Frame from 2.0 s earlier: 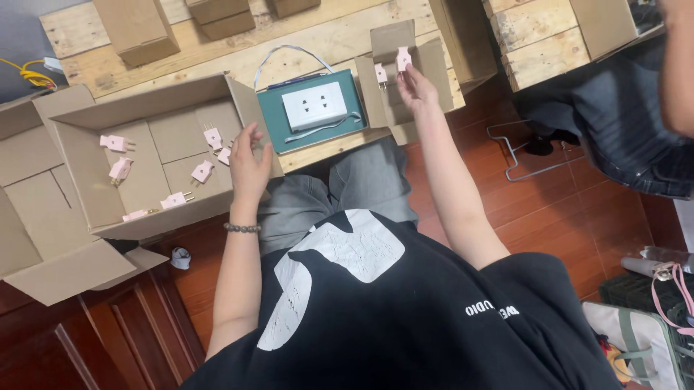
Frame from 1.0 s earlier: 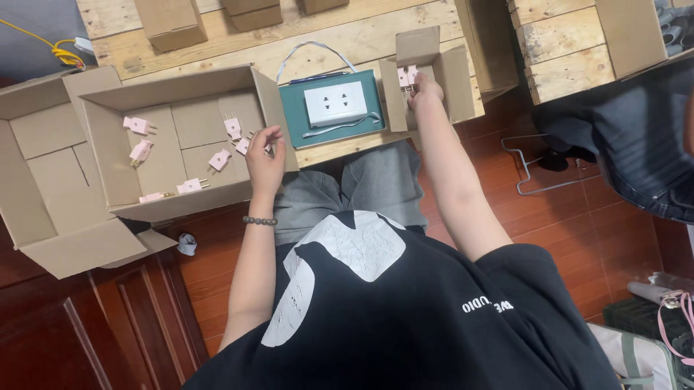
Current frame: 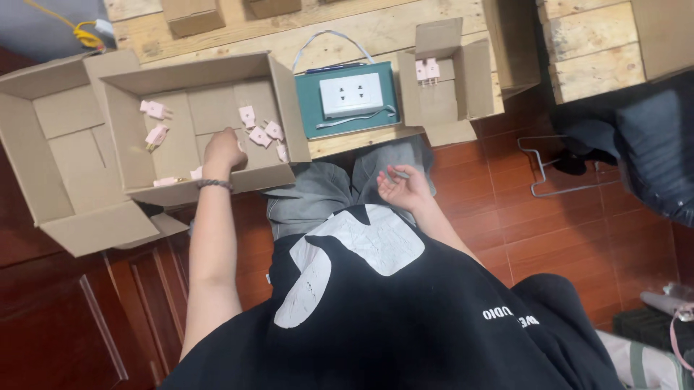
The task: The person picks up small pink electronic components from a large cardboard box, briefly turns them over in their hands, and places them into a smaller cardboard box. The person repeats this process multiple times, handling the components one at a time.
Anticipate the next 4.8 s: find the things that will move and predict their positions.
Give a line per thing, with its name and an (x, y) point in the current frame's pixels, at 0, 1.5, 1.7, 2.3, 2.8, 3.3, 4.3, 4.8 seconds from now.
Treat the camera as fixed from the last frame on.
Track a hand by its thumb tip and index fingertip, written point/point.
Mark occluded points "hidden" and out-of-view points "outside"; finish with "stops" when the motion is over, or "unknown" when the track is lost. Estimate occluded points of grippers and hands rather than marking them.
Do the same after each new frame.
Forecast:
pink two-pin plug: hidden (332, 130) (342, 141) (371, 165) (370, 169) (369, 175) (361, 163) (366, 167)
left hand: (244, 156)/(235, 144) (338, 141)/(325, 119) (353, 155)/(334, 127) (373, 177)/(366, 151) (373, 183)/(362, 155) (374, 189)/(367, 156) (373, 180)/(361, 149) (371, 181)/(363, 145)
right hand: (395, 167)/(389, 168) (385, 70)/(373, 69) (383, 141)/(359, 97) (379, 178)/(383, 145) (384, 185)/(384, 154) (380, 186)/(382, 155) (377, 172)/(376, 144) (382, 174)/(384, 148)

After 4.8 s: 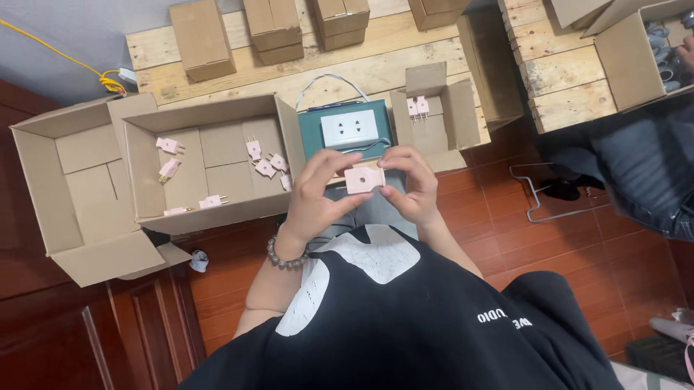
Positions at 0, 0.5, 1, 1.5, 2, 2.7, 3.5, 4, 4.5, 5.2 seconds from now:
left hand: (370, 192)/(362, 159) (366, 194)/(367, 170) (369, 204)/(364, 182) (363, 192)/(366, 173) (362, 193)/(363, 165) (367, 194)/(373, 179) (368, 194)/(363, 168) (364, 187)/(363, 176) (362, 190)/(355, 166) (370, 196)/(362, 168)
right hand: (380, 186)/(380, 163) (371, 202)/(378, 183) (381, 199)/(387, 190) (370, 203)/(377, 183) (384, 188)/(387, 170) (376, 180)/(372, 161) (388, 187)/(388, 173) (378, 190)/(386, 180) (375, 190)/(380, 167) (375, 185)/(373, 164)

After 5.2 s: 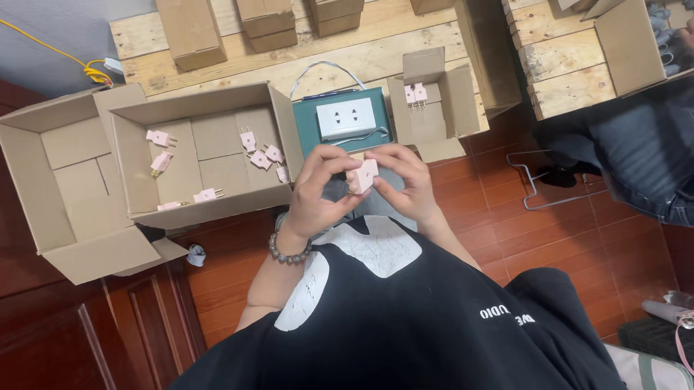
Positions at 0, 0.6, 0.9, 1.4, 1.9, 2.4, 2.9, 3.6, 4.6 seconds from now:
left hand: (367, 188)/(358, 159) (364, 182)/(365, 159) (361, 189)/(356, 160) (365, 191)/(359, 162) (356, 183)/(354, 166) (355, 178)/(349, 163) (372, 182)/(363, 155) (363, 179)/(363, 150) (362, 192)/(344, 145)
right hand: (372, 176)/(369, 155) (367, 191)/(372, 174) (374, 188)/(382, 167) (378, 184)/(383, 169) (376, 179)/(379, 166) (372, 175)/(375, 156) (366, 173)/(371, 149) (372, 193)/(378, 173) (382, 185)/(388, 161)

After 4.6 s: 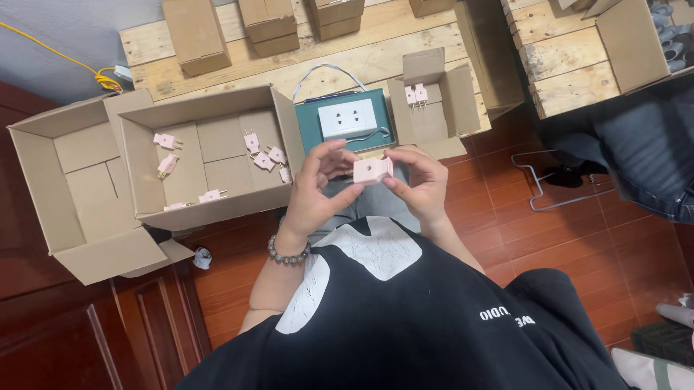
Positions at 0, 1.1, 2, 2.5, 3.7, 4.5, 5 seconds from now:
pink two-pin plug: (372, 169) (368, 176) (367, 181) (330, 105) (342, 94) hidden hidden
left hand: (361, 187)/(342, 141) (365, 187)/(360, 169) (376, 197)/(369, 161) (331, 113)/(329, 96) (338, 92)/(346, 88) (360, 113)/(359, 117) (352, 117)/(348, 110)
right hand: (381, 180)/(386, 156) (377, 178)/(379, 164) (368, 188)/(377, 173) (346, 154)/(343, 127) (342, 160)/(340, 119) (346, 163)/(343, 136) (350, 161)/(343, 128)

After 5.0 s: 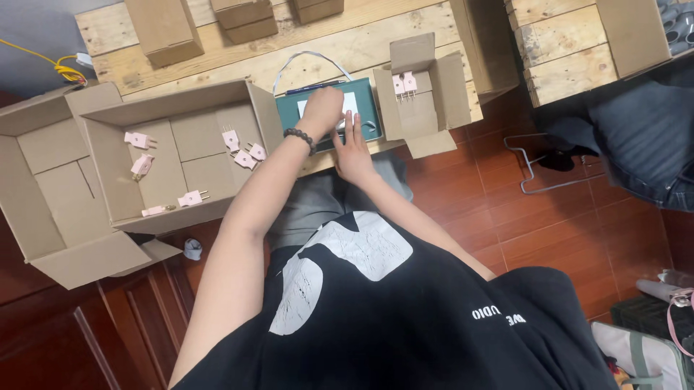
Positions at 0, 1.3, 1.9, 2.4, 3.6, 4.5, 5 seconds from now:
left hand: (341, 115)/(336, 108) (341, 112)/(339, 108) (305, 109)/(316, 111) (313, 106)/(319, 110) (273, 158)/(269, 140) (239, 153)/(236, 143) (217, 153)/(215, 142)
right hand: (339, 162)/(331, 128) (340, 163)/(334, 129) (337, 152)/(330, 118) (340, 151)/(329, 115) (429, 81)/(428, 83) (418, 84)/(426, 100) (417, 88)/(419, 95)

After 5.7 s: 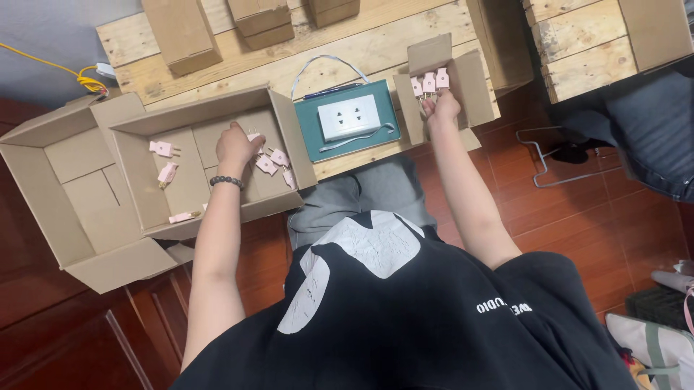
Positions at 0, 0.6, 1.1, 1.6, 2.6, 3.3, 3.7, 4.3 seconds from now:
pink two-pin plug: (256, 140) (247, 138) (243, 127) (371, 171) (385, 195) (387, 198) (380, 197) (386, 196)
left hand: (262, 138)/(239, 132) (255, 137)/(242, 133) (252, 132)/(239, 121) (366, 190)/(358, 164) (378, 209)/(376, 185) stops
right hand: (438, 92)/(439, 96) (419, 89)/(432, 75) (461, 97)/(488, 75) (375, 195)/(391, 143) (393, 205)/(400, 183) (399, 202)/(402, 182) (389, 198)/(392, 181) (398, 201)/(403, 181)

